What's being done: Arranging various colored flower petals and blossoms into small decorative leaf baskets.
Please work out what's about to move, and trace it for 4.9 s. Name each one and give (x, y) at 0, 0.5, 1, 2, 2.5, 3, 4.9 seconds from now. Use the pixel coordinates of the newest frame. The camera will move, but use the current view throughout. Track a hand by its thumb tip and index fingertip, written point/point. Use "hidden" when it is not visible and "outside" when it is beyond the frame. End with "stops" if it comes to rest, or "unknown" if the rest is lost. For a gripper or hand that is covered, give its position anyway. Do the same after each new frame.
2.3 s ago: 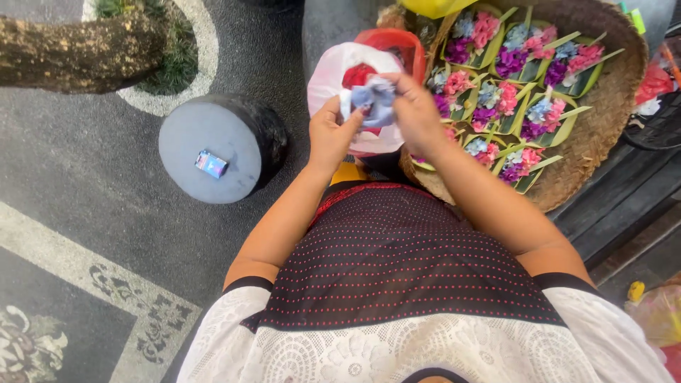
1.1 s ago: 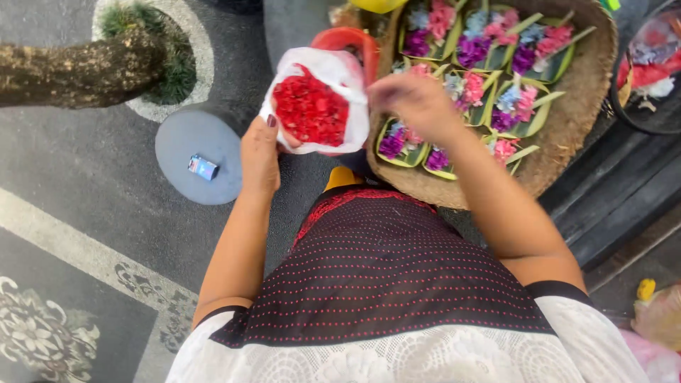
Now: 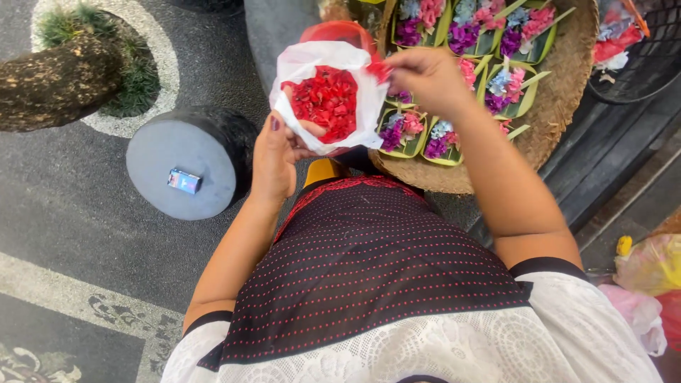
white plastic bag of red petals: (325, 99) (339, 84) (342, 86) (345, 91) (344, 94) (343, 94) (353, 77)
pinch of red petals: (378, 71) (440, 17) (443, 26) stops
left hand: (273, 118)/(291, 90) (280, 116)/(296, 90) (295, 114)/(298, 84) (314, 108)/(319, 81) (302, 110)/(301, 85) (303, 118)/(302, 92) (317, 112)/(310, 85)
right hand: (392, 71)/(382, 64) (450, 20)/(451, 15) (466, 13)/(458, 7) (353, 97)/(347, 89) unknown

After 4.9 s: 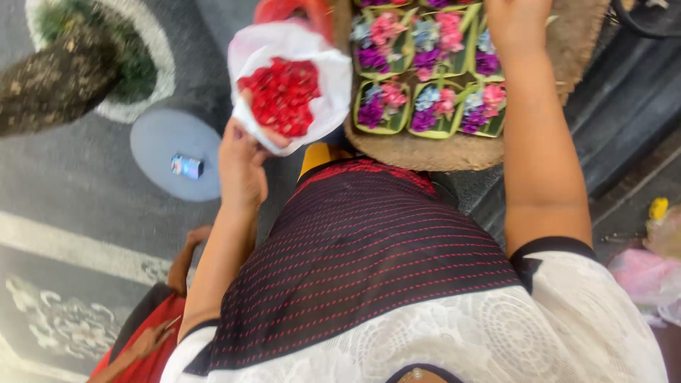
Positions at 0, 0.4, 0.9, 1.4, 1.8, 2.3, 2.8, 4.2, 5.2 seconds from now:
white plastic bag of red petals: (287, 87) (275, 96) (263, 104) (267, 100) (272, 93) (279, 91) (289, 87) (279, 97) (300, 92)
pinch of red petals: hidden hidden hidden (362, 77) (383, 59) stops
left hand: (247, 134)/(247, 101) (237, 125)/(250, 86) (229, 130)/(244, 90) (224, 128)/(242, 90) (224, 127)/(237, 89) (230, 123)/(244, 87) (240, 117)/(251, 83) (244, 130)/(252, 93) (263, 125)/(266, 90)

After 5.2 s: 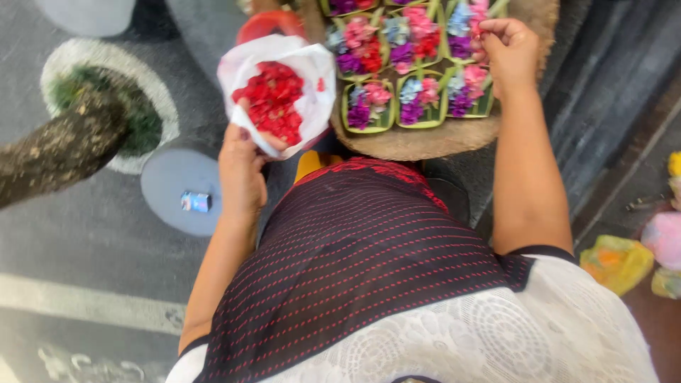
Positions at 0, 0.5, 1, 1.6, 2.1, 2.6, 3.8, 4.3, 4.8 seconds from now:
white plastic bag of red petals: (276, 96) (253, 100) (252, 102) (258, 95) (243, 102) (248, 101) (264, 93) (262, 94) (248, 100)
pinch of red petals: hidden hidden (332, 91) (375, 100) hidden hidden (375, 109) stops
left hand: (243, 130)/(246, 100) (216, 136)/(233, 100) (208, 129)/(225, 97) (212, 130)/(228, 96) (225, 140)/(230, 102) (223, 135)/(232, 99) (229, 120)/(238, 90) (231, 132)/(234, 100) (227, 141)/(235, 105)
right hand: (481, 33)/(476, 25) (270, 94)/(258, 84) (334, 98)/(320, 89) (382, 99)/(376, 98) (272, 103)/(256, 93) (286, 97)/(273, 92) (429, 96)/(423, 92) (413, 86)/(405, 79) (282, 95)/(271, 90)

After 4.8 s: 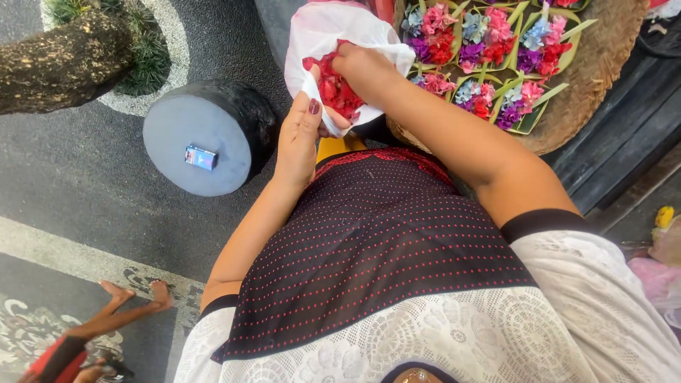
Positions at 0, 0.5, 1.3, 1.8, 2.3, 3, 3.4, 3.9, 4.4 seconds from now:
white plastic bag of red petals: (338, 67) (338, 61) (344, 74) (359, 65) (438, 121) outside outside outside outside
yellow plastic bag of marigolds: (610, 290) (610, 290) (610, 290) (610, 290) (610, 290) (610, 290) (610, 290) (610, 290) (561, 258)
pinch of red petals: hidden hidden (488, 92) (513, 120) (522, 112) stops
left hand: (311, 104)/(317, 70) (320, 96)/(324, 67) (274, 86)/(294, 72) (192, 135)/(239, 83) (199, 237)/(278, 129) outside outside outside (674, 127)/(662, 111)
right hand: (346, 74)/(337, 67) (344, 91)/(334, 70) (477, 96)/(475, 85) (506, 113)/(503, 110) (517, 121)/(507, 114) (617, 198)/(630, 182) outside outside (580, 278)/(581, 275)

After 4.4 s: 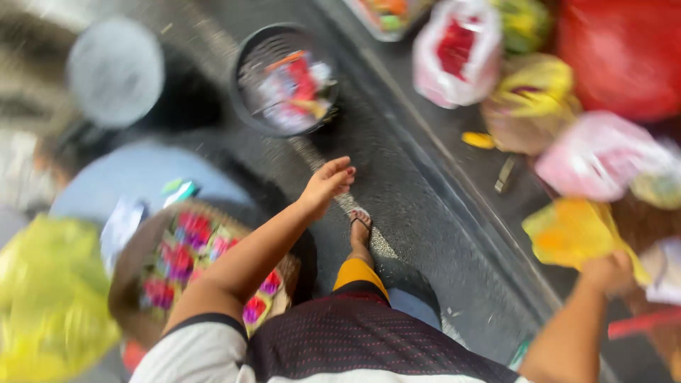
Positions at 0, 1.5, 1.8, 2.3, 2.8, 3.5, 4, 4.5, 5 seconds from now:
yellow plastic bag of marigolds: (575, 234) (164, 314) (147, 318) (162, 304) (151, 314) stops
orange marigold blossom: hidden hidden hidden hidden (148, 315) (169, 299) (184, 287) (171, 285) (185, 272)
left hand: (345, 170)/(347, 157) (180, 318)/(179, 308) (166, 326)/(159, 322) (183, 313)/(141, 310) (162, 311)/(168, 303) (176, 295)/(177, 285) (187, 289)/(184, 286) (167, 290)/(171, 278) (190, 270)/(193, 262)
right hand: (604, 250)/(604, 243) (171, 340)/(173, 344) (163, 321)/(163, 318) (167, 282)/(163, 280) (134, 321)/(130, 322) (159, 300)/(156, 298) (178, 263)/(177, 260) (171, 240)/(165, 241) (182, 272)/(179, 269)

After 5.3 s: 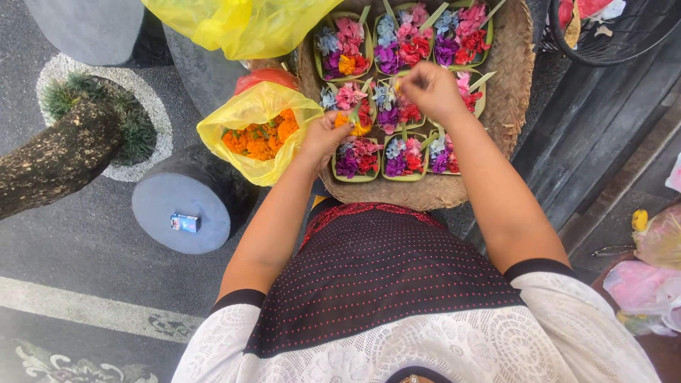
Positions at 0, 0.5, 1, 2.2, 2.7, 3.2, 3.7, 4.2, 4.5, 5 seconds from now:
orange marigold blossom: (350, 123) (360, 106) (381, 121) (307, 151) (339, 131) (368, 104) (365, 111) (361, 119) (361, 119) hidden
orange marigold blossom: hidden hidden hidden hidden hidden hidden hidden (251, 113) (267, 110) (323, 124)
left hand: (355, 125)/(358, 115) (357, 105)/(357, 100) (381, 121)/(383, 118) (309, 151)/(310, 148) (341, 133)/(341, 128) (363, 131)/(375, 118) (352, 167)/(351, 154) (272, 144)/(258, 133) (272, 133)/(214, 98) (324, 144)/(294, 94)
right hand: (399, 87)/(402, 86) (395, 90)/(390, 83) (428, 106)/(429, 103) (331, 118)/(334, 114) (346, 132)/(343, 128) (372, 97)/(374, 93) (346, 96)/(343, 93) (266, 115)/(261, 113) (277, 111)/(271, 98) (342, 122)/(340, 116)

